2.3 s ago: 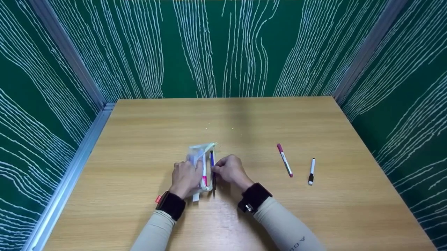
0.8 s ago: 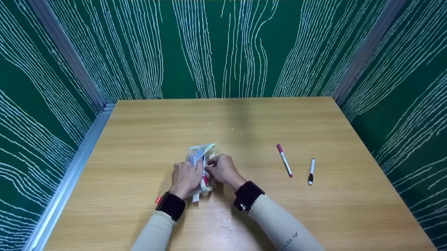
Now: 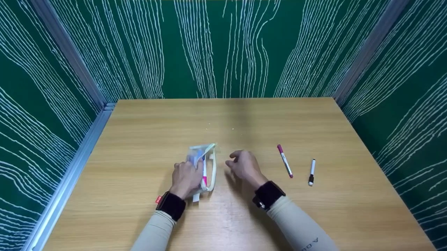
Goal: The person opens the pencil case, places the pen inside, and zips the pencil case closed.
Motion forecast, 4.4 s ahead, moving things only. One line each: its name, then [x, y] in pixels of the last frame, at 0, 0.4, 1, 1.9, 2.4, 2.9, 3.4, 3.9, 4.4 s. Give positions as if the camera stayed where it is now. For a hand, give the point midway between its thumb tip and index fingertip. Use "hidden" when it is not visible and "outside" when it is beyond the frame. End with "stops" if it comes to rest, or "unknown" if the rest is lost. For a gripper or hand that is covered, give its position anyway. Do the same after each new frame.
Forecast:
white marker with magenta cap: [285, 161] [285, 161] [284, 159] [283, 157] [283, 157] [283, 157] [277, 158] [254, 161] [233, 165]
right hand: [237, 159] [247, 158] [269, 150] [291, 155] [293, 155] [295, 155] [285, 153] [261, 156] [240, 160]

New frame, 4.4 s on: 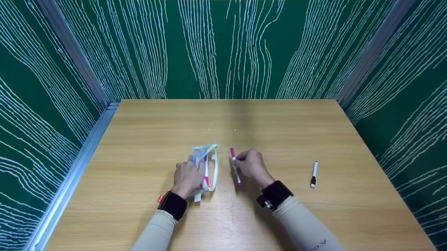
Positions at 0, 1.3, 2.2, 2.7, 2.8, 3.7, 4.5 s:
white marker with magenta cap: [235, 166] [208, 171] [206, 168] hidden hidden hidden hidden
right hand: [242, 161] [214, 163] [209, 164] [210, 166] [211, 165] [225, 162] [252, 156]

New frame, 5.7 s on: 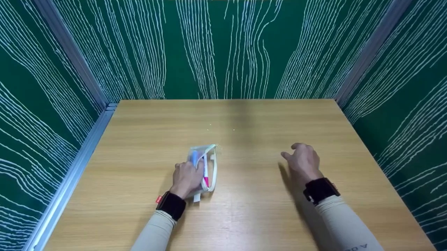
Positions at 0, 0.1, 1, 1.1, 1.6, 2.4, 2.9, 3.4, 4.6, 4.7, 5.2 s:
short white marker with black cap: [313, 174] [313, 174] [313, 174] [313, 174] [312, 175] [313, 176] [305, 171] [284, 168] [239, 166] [236, 166] [226, 164]
right hand: [296, 149] [300, 149] [322, 161] [322, 162] [323, 164] [322, 164] [314, 162] [290, 155] [247, 152] [244, 153] [236, 151]

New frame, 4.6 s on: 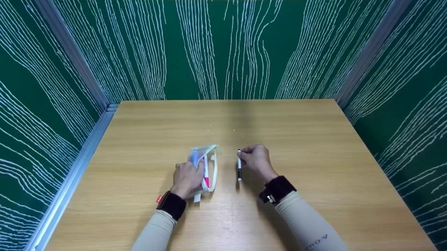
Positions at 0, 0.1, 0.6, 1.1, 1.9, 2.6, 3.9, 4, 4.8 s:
short white marker with black cap: [239, 166] [236, 166] [226, 164] [214, 168] [206, 172] hidden hidden hidden hidden
left hand: [208, 166] [208, 166] [208, 166] [208, 166] [209, 166] [209, 166] [218, 172] [219, 173] [217, 166]
right hand: [247, 152] [244, 153] [236, 151] [225, 153] [215, 160] [215, 159] [241, 157] [243, 156] [246, 158]

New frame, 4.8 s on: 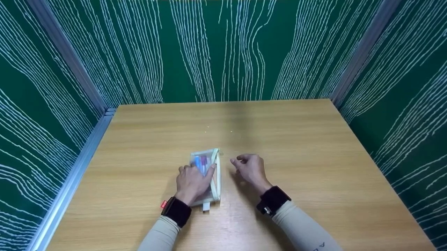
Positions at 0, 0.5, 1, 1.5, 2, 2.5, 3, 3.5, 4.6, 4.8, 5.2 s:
translucent zippered pencil case: [205, 177] [204, 179] [204, 179] [204, 178] [204, 179] [204, 182] [205, 184] stops
left hand: [214, 167] [211, 155] [216, 147] [219, 146] [222, 148] [222, 152] stops
right hand: [243, 158] [241, 166] [241, 169] [241, 170] [242, 169] [241, 159] [236, 152] [229, 152] [229, 157] stops

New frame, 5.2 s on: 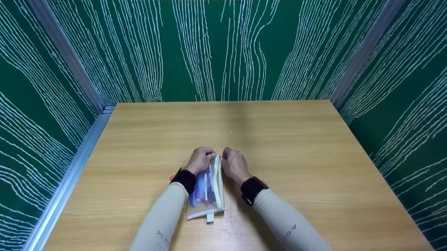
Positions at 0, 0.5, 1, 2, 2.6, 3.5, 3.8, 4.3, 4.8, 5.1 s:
right hand: [232, 158] [232, 158] [233, 160] [234, 165] [234, 168] [234, 172] [234, 172] [236, 175] stops

